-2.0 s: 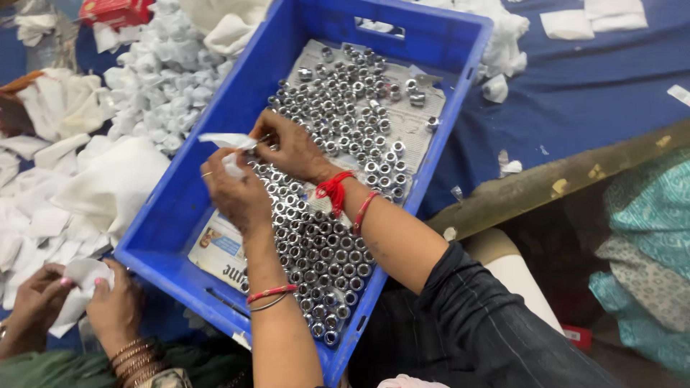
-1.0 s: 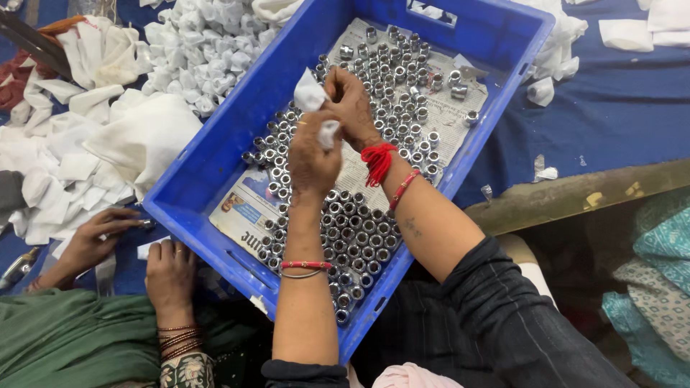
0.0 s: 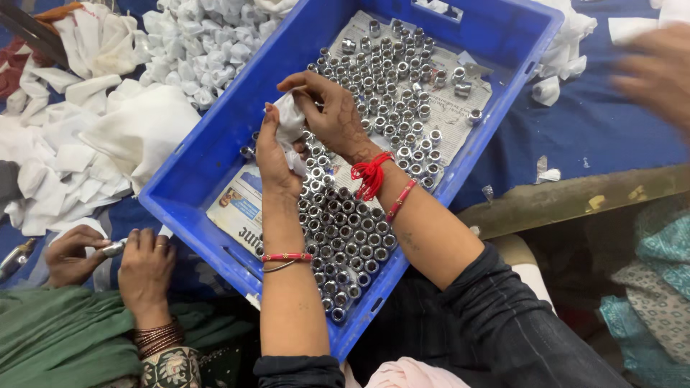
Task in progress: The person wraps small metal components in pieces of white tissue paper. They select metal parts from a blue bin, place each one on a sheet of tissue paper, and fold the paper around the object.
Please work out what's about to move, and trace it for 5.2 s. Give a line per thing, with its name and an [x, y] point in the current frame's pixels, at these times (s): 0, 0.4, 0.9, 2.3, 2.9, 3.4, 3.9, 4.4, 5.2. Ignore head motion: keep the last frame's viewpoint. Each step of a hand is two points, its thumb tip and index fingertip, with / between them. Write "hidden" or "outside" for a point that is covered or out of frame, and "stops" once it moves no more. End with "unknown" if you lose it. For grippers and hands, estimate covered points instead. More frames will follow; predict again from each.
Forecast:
white tissue paper: [288, 115] [273, 121] [266, 116] [273, 119] [294, 106] hidden hidden hidden hidden
white tissue paper: hidden hidden hidden hidden hidden hidden [257, 128] [277, 103] [280, 112]
white tissue paper: [295, 162] [287, 161] [298, 162] hidden [266, 124] [225, 141] [274, 165] [290, 150] [287, 164]
left hand: [269, 108]/[287, 106] [249, 119]/[273, 118] [265, 120]/[274, 116] [263, 114]/[277, 117] [275, 111]/[260, 108] [228, 122]/[226, 125] [241, 125]/[249, 118] [287, 116]/[285, 116] [281, 110]/[283, 109]
right hand: [300, 94]/[286, 87] [289, 105]/[281, 82] [285, 117]/[282, 109] [285, 124]/[285, 109] [292, 110]/[288, 88] [297, 72]/[299, 38] [264, 144]/[260, 120] [282, 98]/[274, 92] [290, 86]/[292, 87]

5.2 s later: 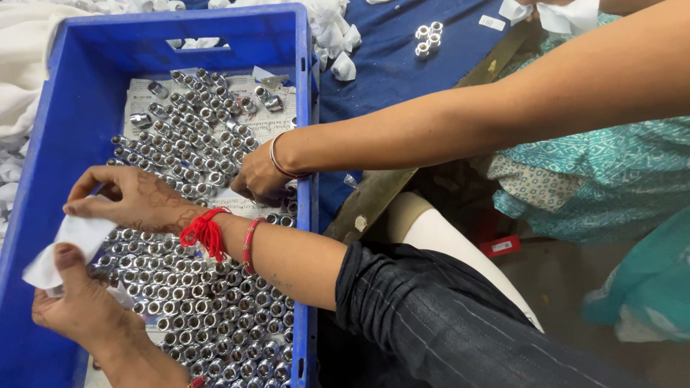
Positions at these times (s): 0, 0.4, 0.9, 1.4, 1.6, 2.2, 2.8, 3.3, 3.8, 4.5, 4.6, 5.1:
white tissue paper: [71, 246] [79, 245] [46, 257] [52, 262] [57, 255] [47, 257] [34, 272] [26, 257] [3, 268] [55, 260] [52, 247] [45, 266]
white tissue paper: [119, 294] [116, 297] [108, 295] [120, 286] [120, 283] [117, 276] [123, 281] [126, 283] hidden hidden hidden [101, 312]
chrome metal nut: hidden hidden hidden hidden hidden [80, 236] [65, 236] [80, 235] [59, 227] hidden hidden hidden
left hand: [69, 246]/[73, 241] [36, 260]/[58, 259] [37, 252]/[38, 246] [38, 259]/[48, 251] [36, 265]/[55, 253] [29, 267]/[44, 254] [38, 265]/[49, 255] [81, 243]/[54, 239] [55, 259]/[35, 255] [115, 244]/[115, 242] [75, 261]/[72, 243] outside/[45, 247]
right hand: [64, 213]/[76, 207] [64, 204]/[114, 212] [73, 214]/[75, 206] [205, 197]/[197, 192] [205, 200]/[197, 194] [84, 240]/[85, 232] [73, 248]/[74, 238] [89, 256]/[69, 246] [71, 225]/[53, 221] [73, 237]/[53, 235] [84, 226]/[66, 223] [72, 253]/[81, 245]

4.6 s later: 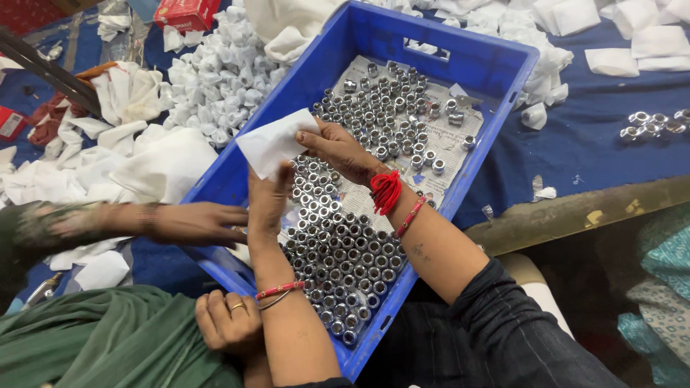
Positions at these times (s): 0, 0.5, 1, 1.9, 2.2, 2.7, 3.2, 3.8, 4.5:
white tissue paper: [276, 142] [268, 152] [260, 155] [248, 159] [243, 165] [249, 159] [298, 153] hidden hidden
white tissue paper: hidden hidden hidden hidden hidden hidden hidden [274, 161] [292, 143]
white tissue paper: hidden [277, 201] [277, 194] [276, 198] [274, 201] hidden hidden [289, 178] hidden
left hand: [286, 158]/[281, 147] [242, 152]/[270, 141] [265, 153]/[265, 140] [253, 152]/[269, 161] [245, 160]/[262, 157] [258, 158]/[269, 149] [238, 149]/[238, 150] [259, 157]/[254, 148] [291, 148]/[292, 146]
right hand: [301, 138]/[288, 132] [286, 152]/[289, 150] [285, 149]/[281, 147] [271, 163]/[265, 156] [275, 166]/[263, 159] [274, 159]/[274, 141] [316, 156]/[306, 148] [303, 144]/[295, 124] [308, 134]/[299, 124]

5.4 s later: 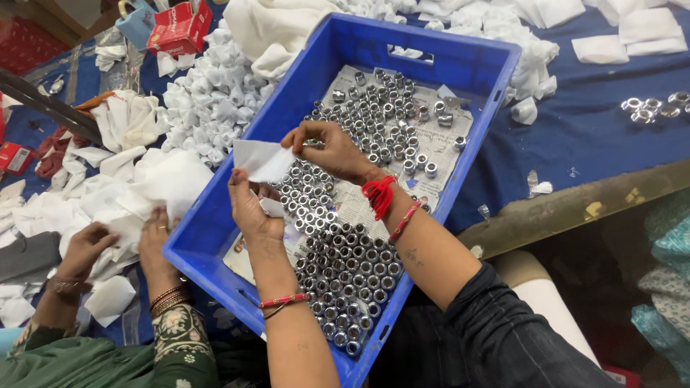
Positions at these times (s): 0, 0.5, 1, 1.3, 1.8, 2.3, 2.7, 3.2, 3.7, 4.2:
white tissue paper: [263, 161] [276, 171] [280, 158] [265, 156] [258, 171] [273, 174] [285, 173] [268, 176] [276, 174] [300, 179]
white tissue paper: [272, 207] [280, 207] [290, 208] [281, 202] [284, 207] [290, 203] [301, 207] [287, 210] [294, 214] hidden
chrome metal nut: hidden hidden hidden hidden hidden hidden [335, 151] [297, 162] [303, 174] hidden
left hand: [239, 173]/[240, 174] [257, 165]/[247, 177] [278, 164]/[279, 163] [254, 163]/[256, 161] [246, 175]/[255, 175] [260, 176]/[265, 175] [275, 176]/[273, 176] [259, 182]/[259, 182] [272, 177]/[270, 174] [313, 182]/[312, 176]
right hand: [301, 152]/[302, 152] [282, 180]/[272, 138] [288, 138]/[299, 147] [311, 117]/[301, 130] [360, 158]/[354, 158] [359, 165]/[360, 162] [329, 155]/[327, 145] [308, 163]/[293, 153] [306, 170]/[301, 165] [298, 180]/[300, 150]

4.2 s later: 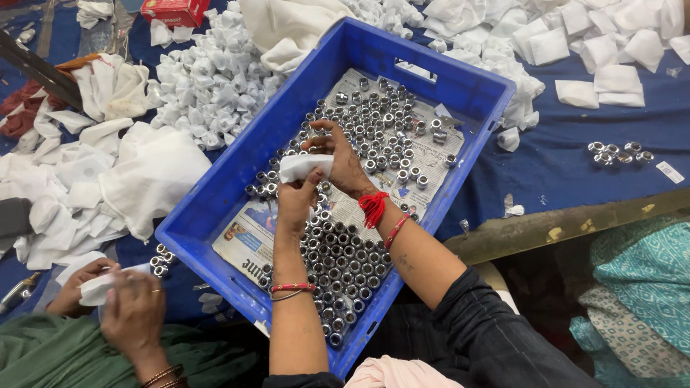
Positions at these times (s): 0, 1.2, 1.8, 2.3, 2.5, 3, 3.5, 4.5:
white tissue paper: [306, 167] [281, 179] [277, 174] [265, 191] [270, 185] [278, 194] [272, 196] hidden
left hand: [318, 171]/[316, 165] [259, 170]/[261, 166] [259, 171]/[263, 170] [280, 194]/[285, 193] [284, 188]/[288, 187] [263, 173]/[268, 173] [251, 181]/[263, 185] [234, 169]/[238, 168]
right hand: [306, 168]/[311, 138] [293, 170]/[278, 165] [279, 175]/[272, 161] [271, 192]/[260, 185] [275, 189]/[268, 183] [280, 187]/[284, 180] [285, 190]/[275, 184] [317, 209]/[317, 200]

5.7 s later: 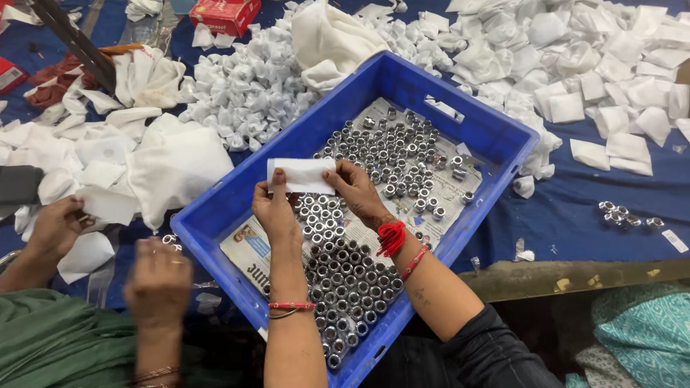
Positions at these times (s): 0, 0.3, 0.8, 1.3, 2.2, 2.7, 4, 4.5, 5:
white tissue paper: [302, 175] [305, 175] [321, 192] [315, 183] [287, 169] [290, 170] [319, 167] [336, 187] [302, 185]
left hand: [278, 172]/[279, 182] [286, 171]/[280, 184] [313, 191]/[311, 181] [313, 175]/[302, 168] [272, 160]/[273, 171] [275, 165]/[273, 170] [320, 173]/[306, 162] [323, 171]/[329, 165] [285, 163]/[295, 174]
right hand: [327, 173]/[326, 178] [335, 167]/[325, 169] [326, 188]/[320, 174] [325, 184]/[322, 159] [351, 193]/[353, 187] [339, 171]/[332, 165] [327, 172]/[339, 152] [335, 169]/[341, 173] [318, 191]/[302, 181]

